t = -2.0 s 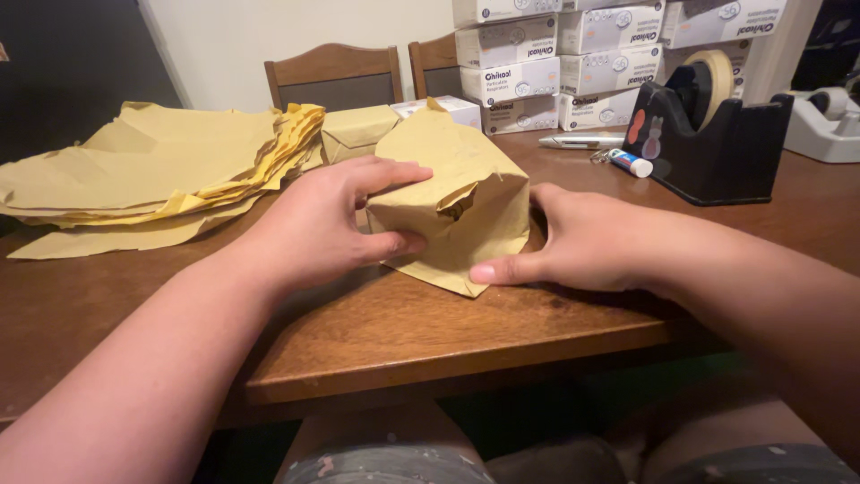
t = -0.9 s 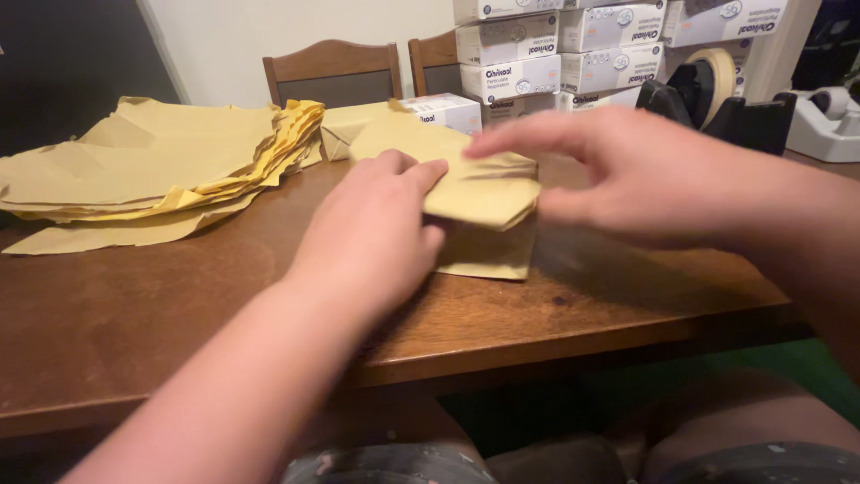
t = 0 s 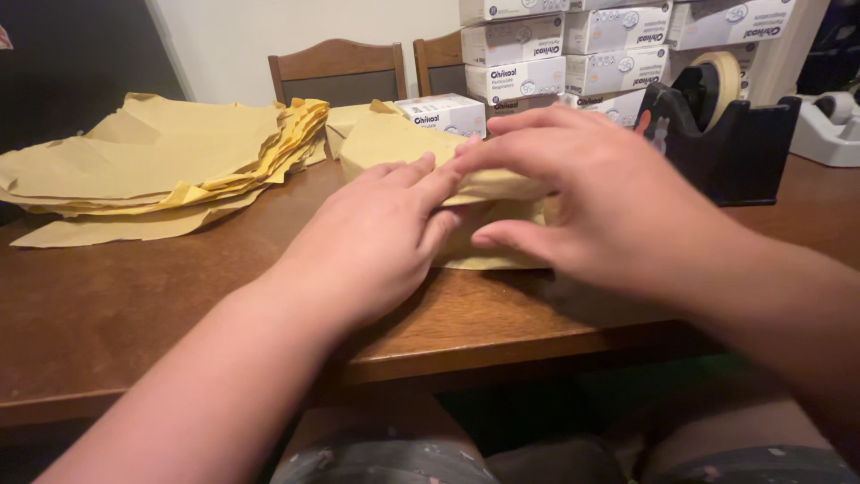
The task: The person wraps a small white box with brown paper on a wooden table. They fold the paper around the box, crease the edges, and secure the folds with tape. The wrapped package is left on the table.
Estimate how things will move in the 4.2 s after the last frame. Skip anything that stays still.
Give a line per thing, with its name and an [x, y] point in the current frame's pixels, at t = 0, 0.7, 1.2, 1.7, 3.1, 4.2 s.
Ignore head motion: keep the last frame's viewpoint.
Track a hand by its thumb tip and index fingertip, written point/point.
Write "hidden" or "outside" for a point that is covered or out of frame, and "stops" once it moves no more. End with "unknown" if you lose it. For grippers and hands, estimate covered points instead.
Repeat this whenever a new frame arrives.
box wrapped in brown paper: [450, 186] [452, 181] [454, 179] [469, 188] [431, 208] [455, 182]
left hand: [448, 216]/[466, 156] [442, 209]/[474, 165] [438, 214]/[476, 166] [421, 223]/[467, 178] [469, 185]/[444, 124] [527, 237]/[488, 154]
right hand: [492, 235]/[468, 178] [512, 223]/[514, 186] [529, 219]/[525, 201] [566, 193]/[504, 145] [564, 220]/[488, 175] [590, 195]/[541, 126]

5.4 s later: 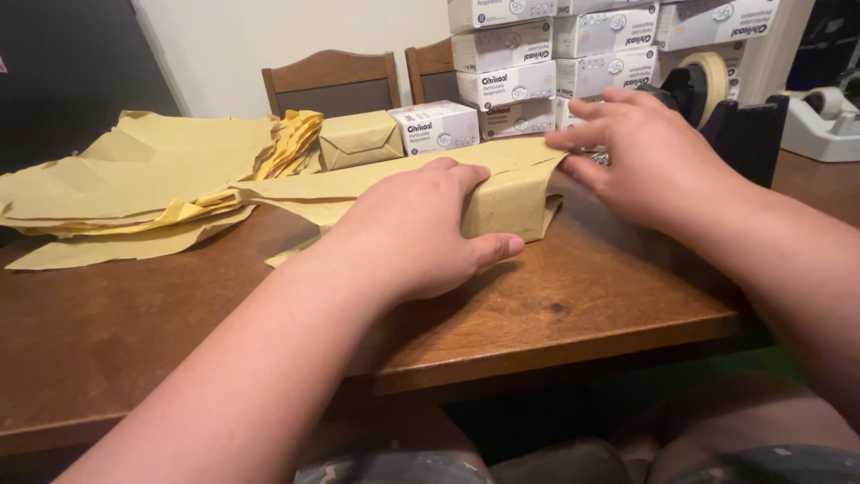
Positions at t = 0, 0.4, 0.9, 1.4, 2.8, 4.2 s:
box wrapped in brown paper: [443, 195] [444, 192] [444, 196] [408, 207] [404, 209] [400, 192]
left hand: [516, 248]/[477, 172] [515, 246]/[476, 170] [540, 196]/[480, 146] [462, 253]/[473, 172] [459, 216]/[452, 151] [458, 280]/[457, 258]
right hand: [561, 172]/[545, 136] [567, 156]/[547, 136] [575, 220]/[559, 211] [583, 224]/[544, 236] [484, 217]/[495, 220] [455, 248]/[462, 170]

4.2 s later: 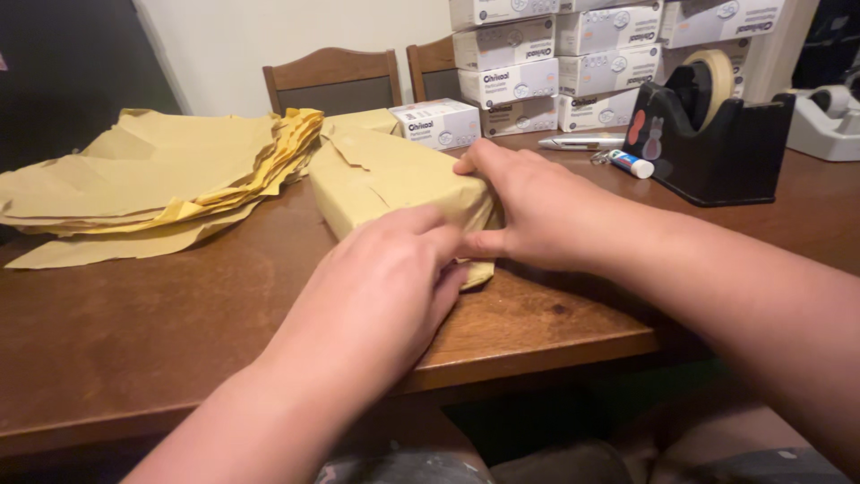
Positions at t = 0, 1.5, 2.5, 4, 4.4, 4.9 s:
left hand: [459, 284]/[457, 262] [439, 260]/[433, 237] [437, 263]/[423, 274] [415, 241]/[425, 184] [416, 237]/[430, 179] [449, 225]/[460, 181]
right hand: [455, 251]/[463, 173] [454, 265]/[488, 260] [473, 273]/[467, 259] [458, 230]/[452, 176] [457, 227]/[455, 177] [478, 216]/[467, 171]

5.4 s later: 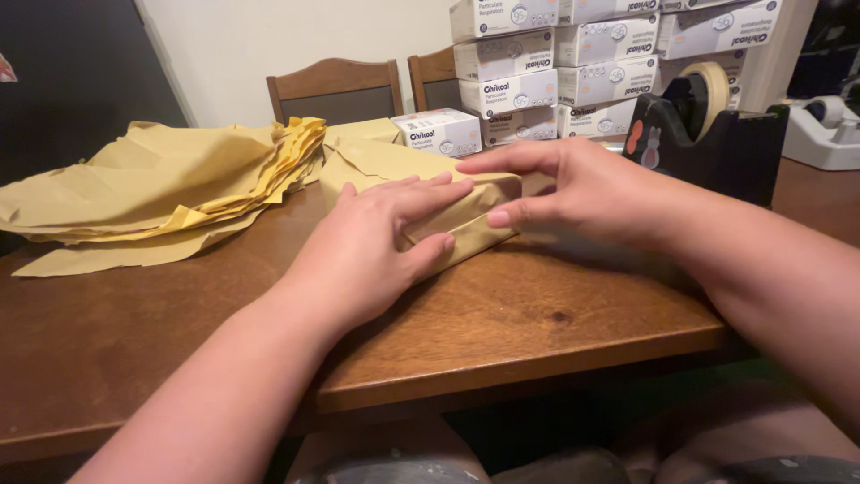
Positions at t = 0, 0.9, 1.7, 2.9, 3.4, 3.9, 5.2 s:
box wrapped in brown paper: [417, 195] [421, 201] [428, 200] [436, 191] stops
piece of clear tape: hidden hidden hidden hidden [763, 103] [760, 120] [599, 182]
left hand: [453, 244]/[472, 184] [445, 246]/[470, 192] [461, 239]/[485, 184] [480, 230]/[501, 177] [479, 230]/[500, 179] [479, 232]/[500, 181] [486, 229]/[504, 179]
right hand: [495, 216]/[465, 176] [494, 211]/[490, 189] [498, 228]/[489, 181] [754, 103]/[768, 108] [773, 89]/[772, 101] [754, 112]/[759, 139] [622, 178]/[612, 186]

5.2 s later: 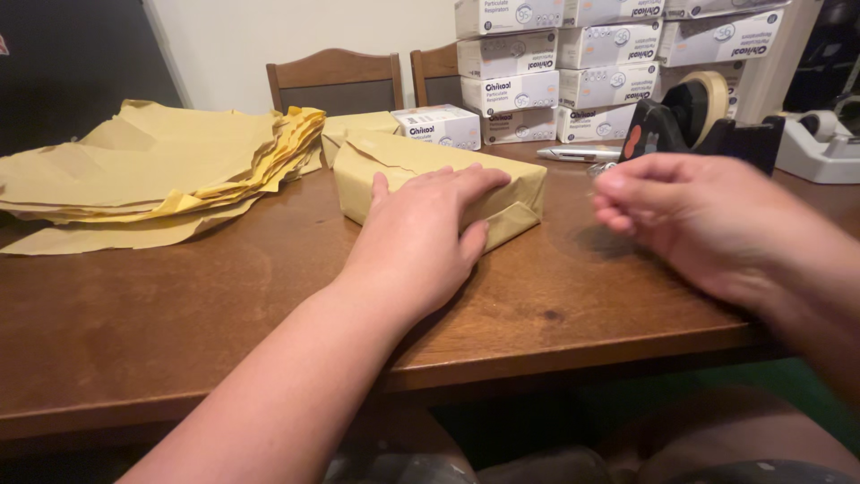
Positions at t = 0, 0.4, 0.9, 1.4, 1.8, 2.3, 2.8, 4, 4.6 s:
box wrapped in brown paper: [437, 186] [439, 185] [435, 187] [437, 187] [436, 187] [438, 196] [453, 201] [469, 203] [465, 204]
black tape dispenser: [699, 134] [699, 134] [699, 134] [699, 134] [699, 134] [699, 134] [699, 134] [704, 169] [644, 167]
piece of clear tape: [594, 184] [540, 193] [510, 208] [497, 212] [499, 208] hidden hidden hidden hidden
left hand: [482, 224]/[502, 176] [483, 224]/[489, 179] [479, 223]/[485, 183] [484, 225]/[488, 187] [484, 225]/[490, 185] [423, 140]/[407, 138] [406, 133]/[397, 136] [377, 208]/[413, 167] [385, 217]/[419, 164]
right hand: [617, 181]/[606, 189] [547, 186]/[544, 195] [517, 203]/[515, 212] [501, 206]/[508, 211] [504, 202]/[521, 214] [442, 257]/[428, 226] [531, 202]/[531, 179] [709, 186]/[728, 160] [653, 191]/[723, 209]

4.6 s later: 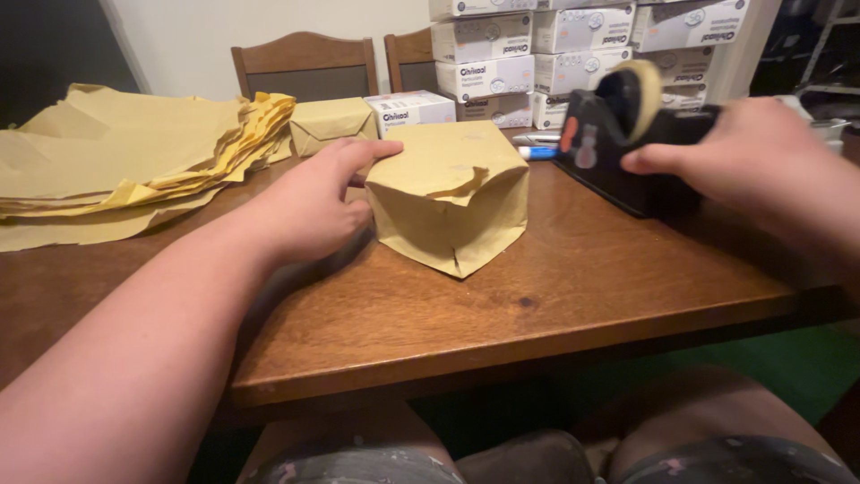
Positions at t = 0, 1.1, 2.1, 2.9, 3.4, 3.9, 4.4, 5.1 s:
box wrapped in brown paper: [446, 188] [448, 187] [484, 230] [407, 178] [413, 181] [414, 187] [413, 185] [420, 179]
black tape dispenser: [632, 145] [541, 120] [593, 164] [518, 90] stops
left hand: [361, 204]/[396, 146] [362, 205]/[399, 142] [389, 242]/[443, 177] [337, 227]/[375, 135] [363, 226]/[386, 145] [357, 202]/[421, 156] [374, 219]/[435, 176] [410, 249]/[428, 183]
right hand: [640, 171]/[709, 189] [533, 132]/[584, 123] [580, 202]/[602, 167] [512, 202]/[478, 148] [538, 148]/[519, 119] [463, 176]/[469, 146] [473, 193]/[483, 147] [467, 202]/[479, 149]

